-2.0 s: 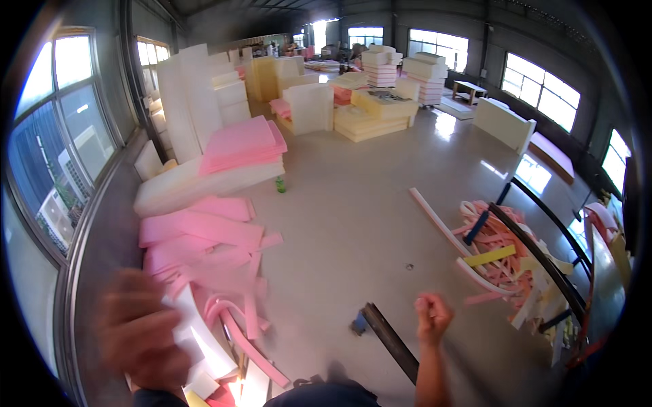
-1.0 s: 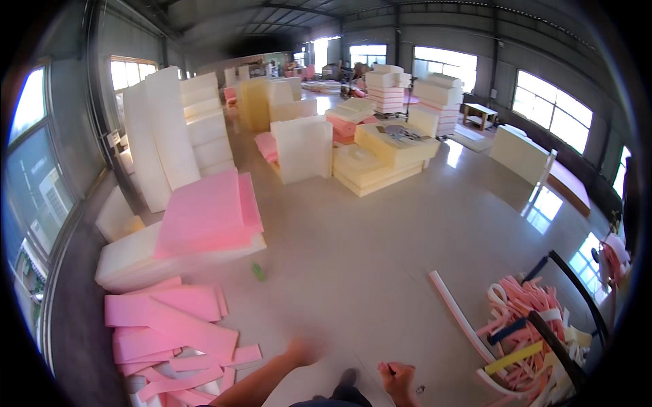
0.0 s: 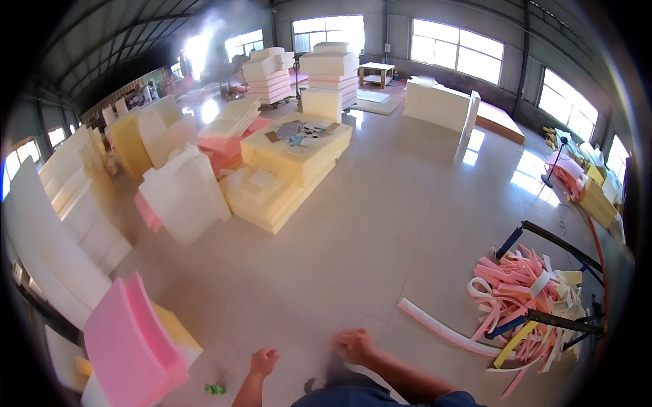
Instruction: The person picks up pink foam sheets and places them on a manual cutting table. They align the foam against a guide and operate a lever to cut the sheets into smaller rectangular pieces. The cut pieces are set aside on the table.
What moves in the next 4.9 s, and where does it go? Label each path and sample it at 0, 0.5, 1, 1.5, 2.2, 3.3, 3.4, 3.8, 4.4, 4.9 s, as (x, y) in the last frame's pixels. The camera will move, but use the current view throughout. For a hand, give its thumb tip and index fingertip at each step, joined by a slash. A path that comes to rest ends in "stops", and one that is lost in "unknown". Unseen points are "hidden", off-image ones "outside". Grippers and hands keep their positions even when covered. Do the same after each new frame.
small dark pen: (381, 330) (353, 226) (376, 173) (388, 144) (418, 143) (434, 268) (445, 291) hidden hidden hidden
left hand: (279, 354)/(275, 352) (256, 347)/(252, 353) (284, 208)/(280, 210) (327, 187)/(324, 190) (370, 170)/(372, 171) (429, 249)/(430, 248) (433, 258)/(433, 258) (491, 318)/(488, 317) (521, 338)/(518, 337) (549, 329)/(548, 329)
right hand: (328, 343)/(337, 345) (343, 223)/(347, 226) (343, 167)/(344, 169) (384, 141)/(386, 145) (417, 139)/(417, 142) (441, 267)/(436, 269) (451, 289)/(443, 291) (419, 373)/(411, 373) outside outside

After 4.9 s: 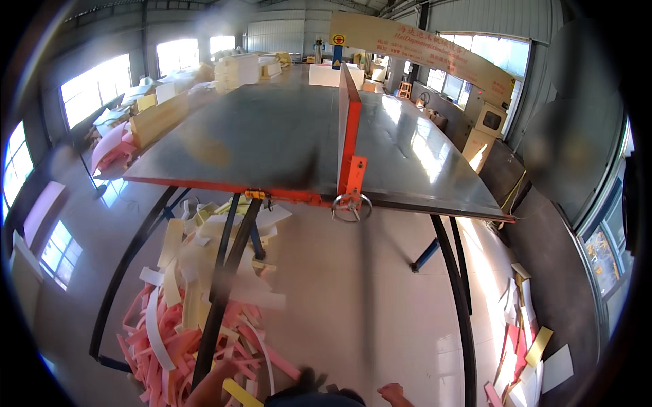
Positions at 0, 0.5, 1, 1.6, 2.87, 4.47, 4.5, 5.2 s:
red and blue metal guide fence: (348, 124) (348, 124) (321, 124) (339, 110) (406, 146) (479, 164) (480, 165) (489, 171)
metal handwheel: (351, 209) (351, 209) (351, 209) (345, 212) (417, 221) (488, 215) (488, 216) (492, 227)
left hand: (234, 372)/(233, 370) (331, 120)/(330, 111) (358, 99)/(357, 99) (365, 88)/(361, 92) (443, 101)/(440, 106) (509, 144)/(503, 146) (509, 145)/(503, 146) (515, 150)/(511, 149)
right hand: (378, 390)/(381, 391) (402, 234)/(405, 236) (344, 186)/(347, 195) (328, 221)/(324, 224) (401, 226)/(402, 233) (483, 210)/(491, 210) (483, 211)/(492, 210) (500, 219)/(503, 221)

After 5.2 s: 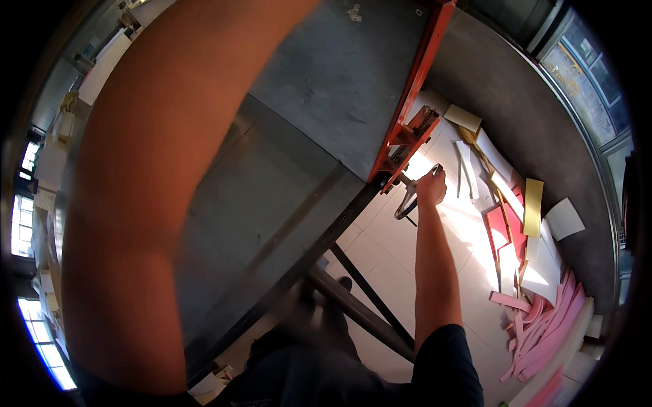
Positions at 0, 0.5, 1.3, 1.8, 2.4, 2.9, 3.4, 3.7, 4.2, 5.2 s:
red and blue metal guide fence: (341, 81) (330, 106) (336, 95) (340, 84) (382, 109) (322, 109) (351, 156) stops
metal handwheel: (416, 193) (409, 209) (410, 212) (397, 204) (404, 219) (404, 219) (404, 219) (404, 219) (404, 219) hidden
left hand: outside outside outside outside outside/(378, 3) (335, 48)/(334, 49) unknown
right hand: (430, 175)/(437, 170) (428, 182)/(433, 187) (432, 181)/(433, 188) (419, 173)/(421, 180) (385, 169)/(387, 165) (415, 182)/(414, 179) (340, 374)/(338, 374) (339, 396)/(334, 392) outside outside

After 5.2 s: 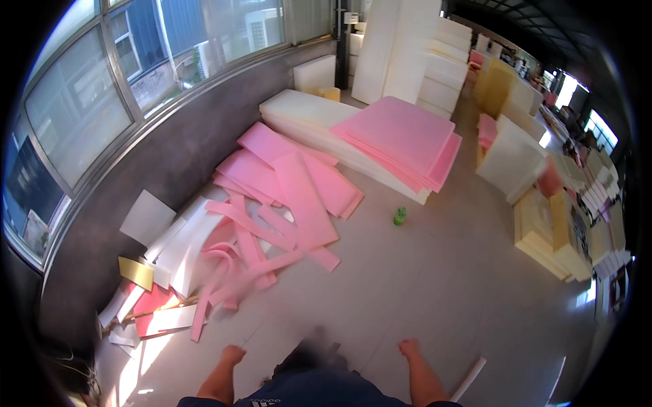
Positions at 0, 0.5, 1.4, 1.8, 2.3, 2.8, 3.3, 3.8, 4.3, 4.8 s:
long pink foam sheet: (306, 169) (306, 169) (305, 165) (277, 133) (264, 115) (221, 36) hidden hidden hidden hidden
short pink foam offcut: (305, 201) (305, 201) (305, 201) (282, 186) (245, 159) (285, 197) hidden hidden hidden hidden
left hand: (246, 355)/(241, 355) (277, 234)/(274, 237) (321, 218)/(322, 227) (336, 211)/(339, 220) (376, 280)/(369, 281) (415, 332)/(415, 335) outside unknown
right hand: (398, 345)/(401, 346) (376, 232)/(389, 229) (332, 177)/(337, 170) (293, 144)/(290, 144) (267, 73)/(266, 67) outside unknown

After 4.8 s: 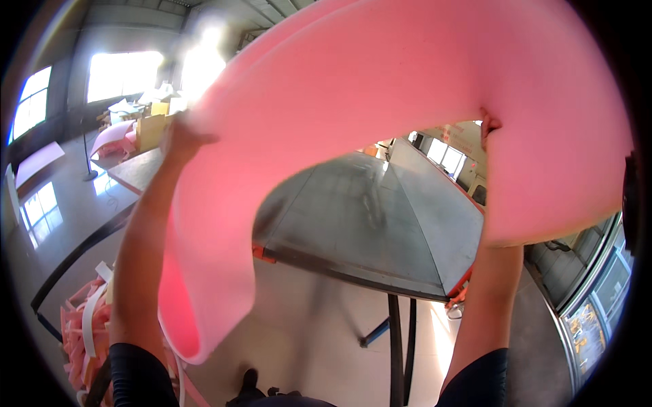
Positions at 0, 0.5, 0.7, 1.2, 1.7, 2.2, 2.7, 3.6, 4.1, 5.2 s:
long pink foam sheet: (346, 86) (314, 67) (313, 86) (320, 229) (327, 244) (327, 204) (293, 170) (260, 224) (283, 229) (299, 234)
left hand: (214, 141)/(199, 120) (223, 63)/(212, 54) (242, 75)/(230, 66) (287, 231)/(290, 226) (267, 226)/(264, 235) (279, 212)/(283, 225) (224, 120)/(227, 119) (208, 207)/(206, 207) (197, 197)/(197, 204) (201, 202)/(201, 208)
right hand: (479, 102)/(473, 93) (387, 122)/(386, 120) (379, 133)/(380, 133) (423, 264)/(425, 267) (364, 272)/(364, 278) (357, 164)/(356, 166) (317, 180)/(320, 179) (266, 247)/(263, 251) (304, 252)/(301, 258) (328, 261)/(334, 265)

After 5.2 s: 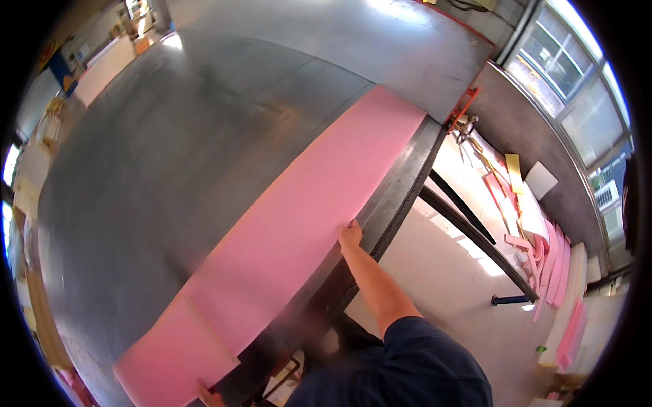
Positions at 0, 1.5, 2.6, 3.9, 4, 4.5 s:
long pink foam sheet: (275, 239) (231, 245) (236, 246) (216, 240) (214, 244) (209, 248)
left hand: (195, 373)/(198, 367) (205, 302)/(205, 304) (195, 329)/(193, 328) (191, 296)/(191, 297) (192, 298)/(192, 298) (190, 283)/(191, 287)
right hand: (341, 224)/(347, 218) (267, 245)/(241, 230) (275, 236)/(276, 240) (276, 213)/(278, 216) (275, 213)/(276, 215) (295, 212)/(298, 218)

